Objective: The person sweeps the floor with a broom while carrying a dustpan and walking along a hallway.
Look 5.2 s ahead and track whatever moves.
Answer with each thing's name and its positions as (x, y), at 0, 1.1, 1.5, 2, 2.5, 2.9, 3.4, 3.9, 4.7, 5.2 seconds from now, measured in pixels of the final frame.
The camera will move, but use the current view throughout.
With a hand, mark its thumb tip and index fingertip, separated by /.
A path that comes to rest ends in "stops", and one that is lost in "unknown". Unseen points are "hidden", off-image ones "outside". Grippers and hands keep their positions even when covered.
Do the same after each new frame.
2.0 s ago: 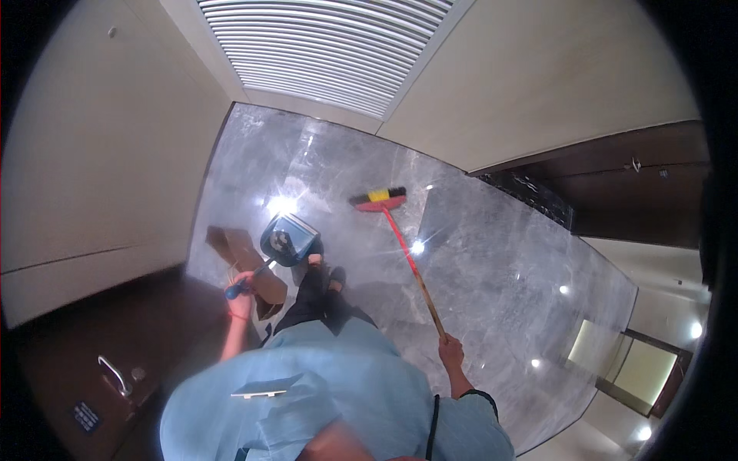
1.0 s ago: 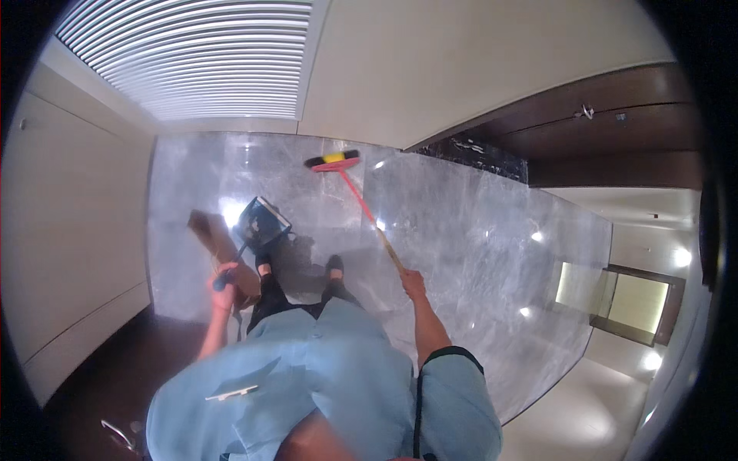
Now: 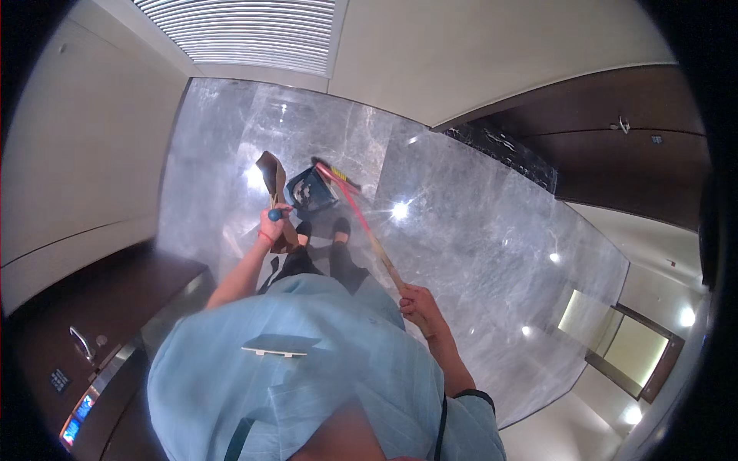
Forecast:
red broom with wooden handle: (363, 225) (433, 251) (456, 256) (496, 222) (538, 216) (570, 225) (552, 230) (562, 220) (547, 226) (563, 249)
blue long-handled dustpan: (307, 194) (343, 199) (411, 179) (486, 170) (534, 173) (550, 183) (548, 189) (550, 182) (545, 182) (529, 180)
brown paper bag: (276, 196) (303, 167) (379, 157) (472, 136) (528, 147) (544, 164) (542, 176) (546, 166) (539, 168) (524, 156)
left hand: (284, 216)/(290, 211) (319, 194)/(321, 191) (380, 166)/(382, 164) (470, 158)/(473, 154) (522, 165)/(526, 164) (538, 174)/(539, 174) (539, 187)/(539, 184) (542, 176)/(544, 175) (536, 173)/(536, 169) (524, 157)/(521, 155)
right hand: (400, 293)/(397, 291) (398, 308)/(396, 311) (417, 297)/(417, 296) (468, 259)/(466, 259) (515, 246)/(512, 243) (554, 233)/(552, 233) (535, 259)/(534, 259) (555, 264)/(551, 262) (543, 274)/(540, 272) (549, 266)/(546, 266)

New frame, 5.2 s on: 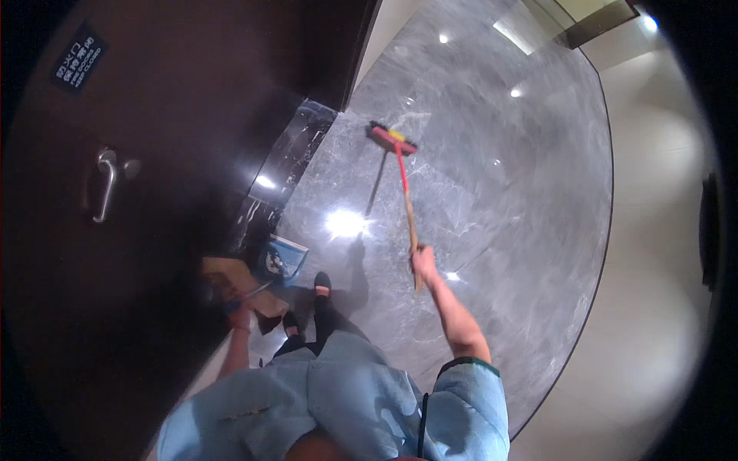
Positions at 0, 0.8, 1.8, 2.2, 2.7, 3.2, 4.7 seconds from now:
red broom with wooden handle: (407, 196) (329, 316) outside (335, 451) (336, 449) outside outside
blue long-handled dustpan: (280, 260) (275, 274) (337, 364) (413, 406) (439, 441) outside outside
brown paper bag: (243, 287) (242, 278) (318, 329) (426, 379) (462, 425) (458, 460) outside
left hand: (243, 292)/(243, 290) (254, 283)/(255, 281) (330, 344)/(329, 344) (413, 390)/(412, 389) (447, 431)/(450, 431) outside outside
right hand: (418, 250)/(417, 254) (352, 376)/(350, 374) outside (304, 442)/(304, 441) (305, 435)/(301, 433) outside outside

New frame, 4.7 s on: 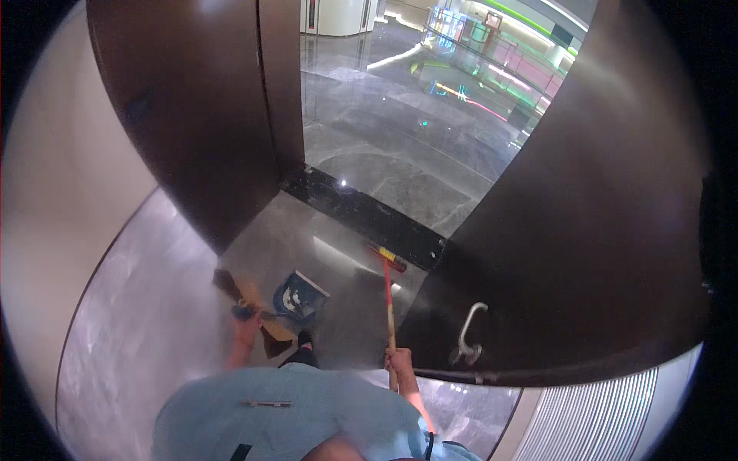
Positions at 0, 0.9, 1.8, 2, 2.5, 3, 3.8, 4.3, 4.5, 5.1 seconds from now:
red broom with wooden handle: (389, 302) (412, 234) (408, 160) (406, 158) (391, 131) (382, 117) (365, 110) (350, 86) (353, 91) (331, 78)
blue long-handled dustpan: (299, 298) (341, 203) (359, 144) (364, 135) (363, 106) (361, 92) (345, 108) (336, 107) stops
brown paper bag: (253, 308) (311, 189) (331, 129) (343, 125) (341, 99) (341, 88) (327, 109) stops
left hand: (254, 309)/(250, 305) (317, 190)/(315, 189) (335, 132)/(334, 132) (340, 126)/(339, 124) (350, 105)/(350, 104) (350, 92)/(349, 92) (340, 111)/(340, 110) (335, 111)/(332, 111) stops
right hand: (387, 351)/(388, 356) (414, 278)/(415, 282) (427, 190)/(429, 196) (425, 184)/(427, 189) (419, 147)/(422, 152) (413, 131)/(415, 134) (404, 115)/(405, 116) (375, 90)/(375, 92) (387, 84)/(386, 87) (357, 78)/(357, 80)

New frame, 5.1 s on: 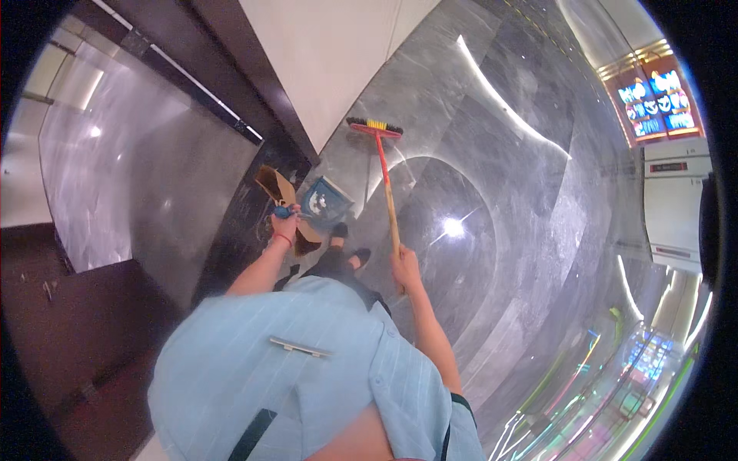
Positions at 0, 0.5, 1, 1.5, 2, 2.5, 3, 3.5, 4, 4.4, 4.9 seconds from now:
red broom with wooden handle: (386, 188) (366, 230) (422, 209) (401, 192) (429, 176) (432, 122) (451, 69) (435, 78) (470, 73) (473, 58) (471, 29)
blue long-handled dustpan: (323, 203) (311, 198) (324, 190) (329, 182) (353, 155) (376, 117) (383, 84) (377, 67) (403, 60) (424, 53) (440, 29)
brown paper bag: (285, 203) (278, 203) (289, 191) (296, 176) (313, 158) (340, 131) (354, 90) (353, 76) (372, 60) (398, 50) (419, 26)
left hand: (294, 213)/(295, 207) (294, 211)/(293, 207) (308, 215)/(309, 212) (316, 203)/(317, 199) (336, 177)/(337, 174) (358, 140)/(359, 135) (373, 101)/(373, 97) (375, 84)/(374, 79) (392, 69)/(392, 71) (407, 59)/(405, 56) (428, 37)/(428, 33)
right hand: (395, 256)/(392, 253) (411, 301)/(410, 292) (419, 281)/(417, 282) (432, 279)/(429, 271) (456, 253)/(456, 249) (465, 185)/(465, 185) (473, 114)/(472, 116) (503, 119)/(498, 121) (504, 126)/(502, 127) (508, 104)/(505, 103) (500, 63)/(498, 63)

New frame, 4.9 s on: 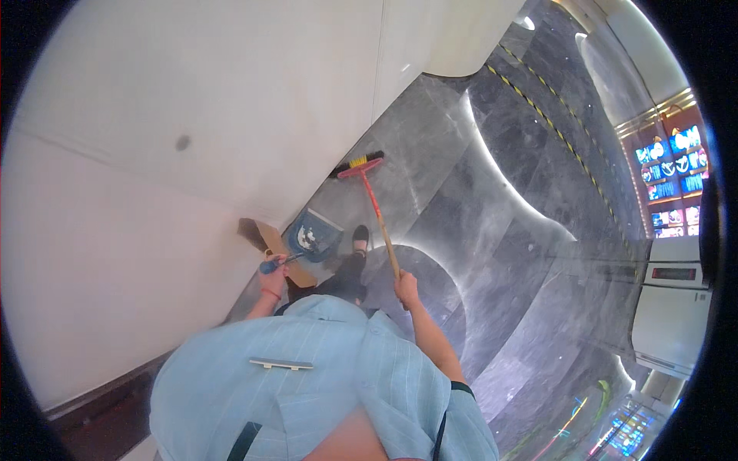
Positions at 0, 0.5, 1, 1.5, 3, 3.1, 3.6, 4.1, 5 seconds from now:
red broom with wooden handle: (377, 212) (427, 155) (431, 139) (470, 101) (478, 79) (477, 83) (508, 93) (524, 79) (476, 87)
blue long-handled dustpan: (311, 236) (342, 187) (376, 145) (417, 114) (441, 66) (438, 68) (442, 70) (451, 78) (441, 76)
brown paper bag: (273, 247) (303, 185) (345, 140) (390, 114) (421, 63) (416, 64) (420, 67) (430, 74) (419, 78)
left hand: (283, 264)/(283, 257) (316, 211)/(317, 209) (355, 173)/(357, 171) (397, 134)/(398, 133) (434, 76)/(436, 74) (432, 75)/(432, 74) (432, 77)/(431, 73) (432, 78)/(431, 79) (427, 82)/(426, 79)
right hand: (400, 278)/(398, 275) (431, 213)/(430, 216) (457, 201)/(454, 196) (480, 143)/(478, 144) (497, 116)/(495, 118) (503, 119)/(501, 120) (531, 134)/(529, 134) (524, 97)/(523, 100) (514, 126)/(509, 124)

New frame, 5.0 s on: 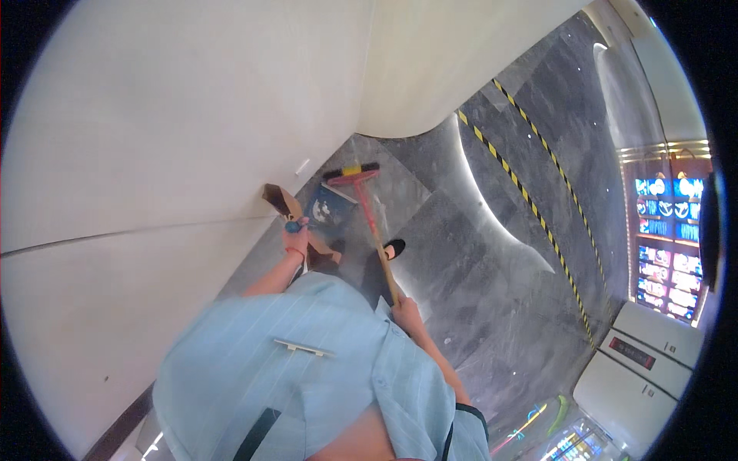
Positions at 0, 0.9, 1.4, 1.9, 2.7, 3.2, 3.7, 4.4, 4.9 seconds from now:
red broom with wooden handle: (374, 228) (435, 257) (482, 213) (504, 185) (551, 128) (540, 171) (563, 202) (575, 192) (571, 156)
blue long-handled dustpan: (330, 207) (371, 214) (438, 190) (481, 170) (505, 144) (505, 144) (507, 148) (549, 142) (558, 120)
brown paper bag: (295, 220) (321, 186) (398, 168) (452, 143) (484, 138) (484, 139) (486, 127) (535, 120) (544, 102)
left hand: (306, 224)/(305, 219) (340, 203)/(338, 201) (405, 181)/(404, 179) (454, 156)/(455, 154) (485, 143)/(484, 140) (485, 138)/(483, 138) (489, 128)/(486, 124) (536, 123)/(533, 117) (548, 111)/(548, 109)
right hand: (398, 304)/(398, 293) (407, 336)/(410, 335) (464, 288)/(462, 288) (500, 253)/(498, 253) (550, 164)/(547, 165) (561, 232)/(557, 231) (558, 263)/(554, 263) (568, 239)/(564, 241) (578, 207)/(576, 208)

